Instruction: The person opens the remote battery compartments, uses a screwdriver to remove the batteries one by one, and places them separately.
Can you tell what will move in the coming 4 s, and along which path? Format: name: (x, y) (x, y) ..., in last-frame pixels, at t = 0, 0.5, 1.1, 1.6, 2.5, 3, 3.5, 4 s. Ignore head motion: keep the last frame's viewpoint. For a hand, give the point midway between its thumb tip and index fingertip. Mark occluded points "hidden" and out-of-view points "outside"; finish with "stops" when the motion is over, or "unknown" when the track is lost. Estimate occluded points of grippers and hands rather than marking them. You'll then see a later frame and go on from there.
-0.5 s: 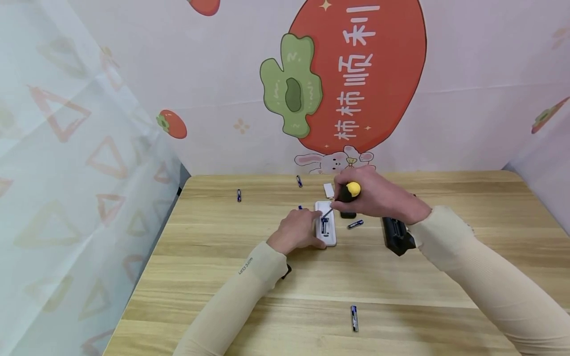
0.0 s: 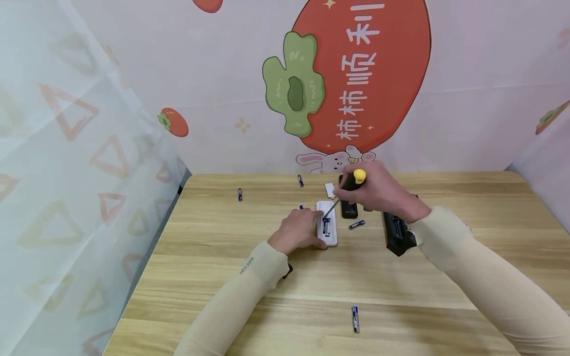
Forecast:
black and yellow screwdriver: (344, 194) (348, 188) (351, 183) (358, 182) (369, 187) (370, 196) (375, 192) (381, 188)
blue and silver battery: (325, 225) (325, 225) (325, 224) (328, 224) (330, 227) (332, 230) (338, 227) (339, 224)
right hand: (335, 194) (340, 185) (343, 179) (349, 177) (360, 182) (362, 192) (367, 193) (372, 186)

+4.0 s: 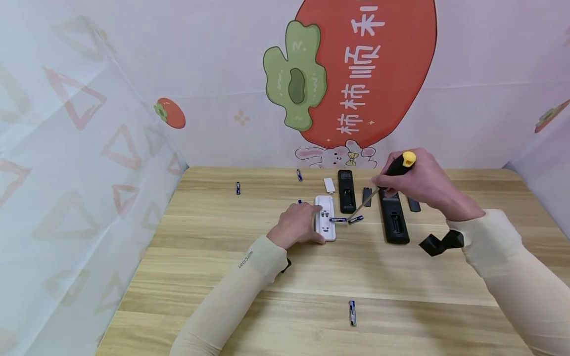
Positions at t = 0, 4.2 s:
black and yellow screwdriver: (383, 184) (457, 215)
right hand: (374, 182) (446, 200)

